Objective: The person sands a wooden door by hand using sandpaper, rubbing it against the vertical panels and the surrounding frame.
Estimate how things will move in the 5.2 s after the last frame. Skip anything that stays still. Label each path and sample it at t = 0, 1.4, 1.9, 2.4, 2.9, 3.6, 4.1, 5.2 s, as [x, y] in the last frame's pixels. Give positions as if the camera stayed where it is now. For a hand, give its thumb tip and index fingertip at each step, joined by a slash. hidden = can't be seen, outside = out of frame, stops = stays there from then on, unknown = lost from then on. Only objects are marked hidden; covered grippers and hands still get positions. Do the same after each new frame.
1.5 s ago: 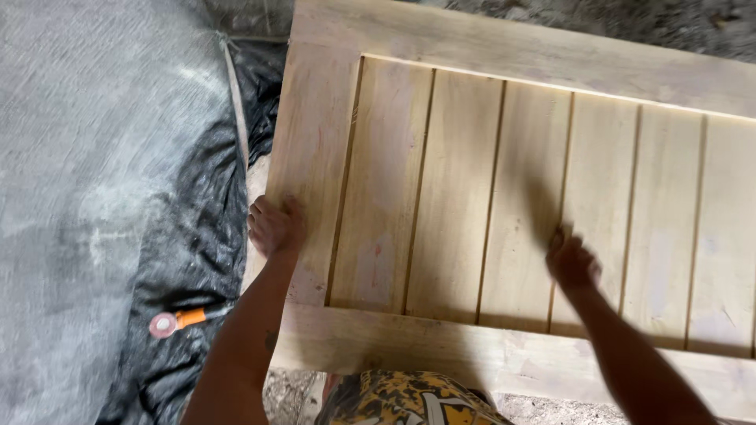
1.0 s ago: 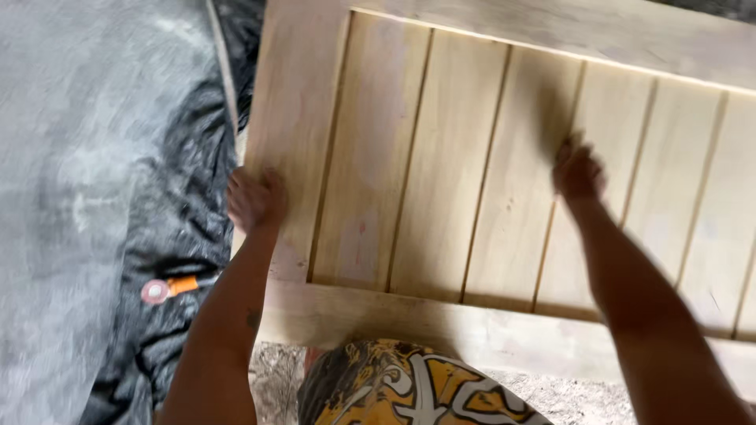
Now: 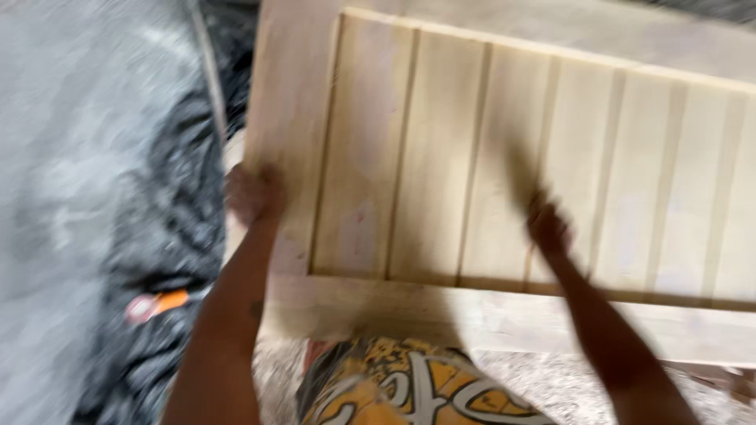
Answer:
folded piece of sandpaper: [537, 198] [541, 128] [536, 207] [548, 90] [540, 250] [542, 135] [498, 239] [481, 117]
left hand: [269, 167]/[243, 171] [265, 169]/[238, 176] [267, 173]/[240, 178] [264, 176]/[238, 182] [258, 164]/[240, 172] [252, 177]/[232, 185] [265, 183]/[231, 176] [259, 181]/[228, 174]
right hand: [542, 199]/[549, 185] [537, 128]/[551, 138] [530, 212]/[537, 218] [543, 95]/[548, 95] [532, 255]/[540, 244] [537, 142]/[545, 140] [493, 252]/[499, 237] [477, 128]/[490, 129]

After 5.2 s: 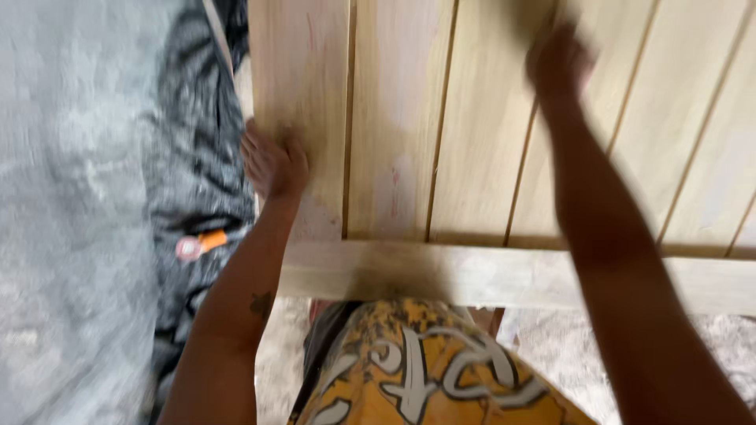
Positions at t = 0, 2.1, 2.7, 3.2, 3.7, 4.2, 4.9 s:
folded piece of sandpaper: [560, 20] hidden [538, 140] [550, 48] [532, 150] [556, 22] [569, 18]
left hand: [286, 128]/[250, 121] [296, 141]/[256, 131] [303, 140]/[265, 128] [295, 140]/[259, 123] [300, 144]/[265, 134] [296, 137]/[260, 123] [295, 147]/[262, 137]

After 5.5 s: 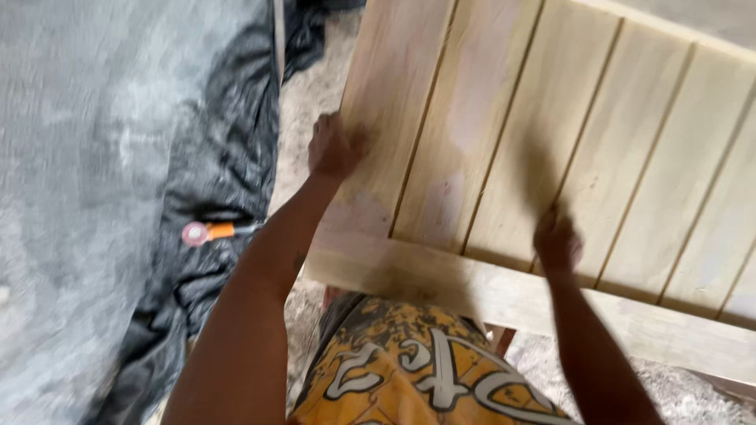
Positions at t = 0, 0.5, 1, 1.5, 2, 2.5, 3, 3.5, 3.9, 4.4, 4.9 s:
folded piece of sandpaper: [558, 210] [559, 204] [560, 199] [612, 53] [563, 185] [596, 97] [577, 157] [574, 154] [575, 162] [577, 151] [583, 132]
left hand: [365, 130]/[338, 115] [360, 135]/[334, 119] [365, 133]/[337, 119] [363, 135]/[336, 125] [364, 134]/[336, 123] [362, 136]/[335, 124] [364, 138]/[335, 126] [364, 142]/[336, 130] [365, 140]/[336, 129] [363, 145]/[337, 132] [361, 147]/[334, 135]

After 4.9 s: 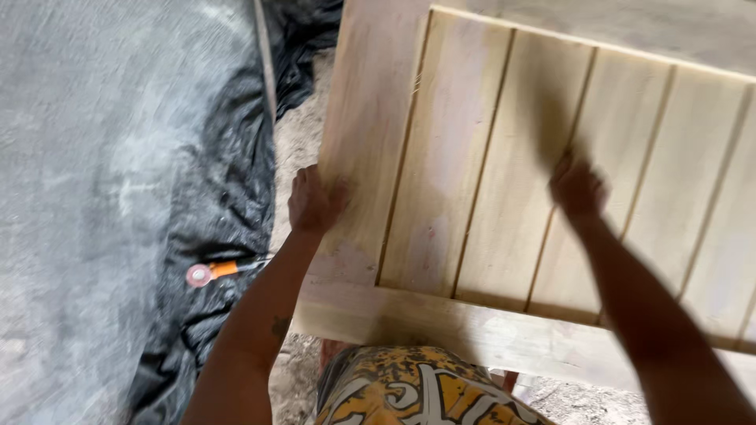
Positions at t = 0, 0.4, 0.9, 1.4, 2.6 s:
folded piece of sandpaper: [572, 155] [574, 139] [570, 180] [568, 187] [543, 257]
right hand: [563, 158]/[576, 164] [566, 143]/[577, 144] [558, 185]/[573, 186] [555, 196]/[572, 198] [531, 268]/[545, 272]

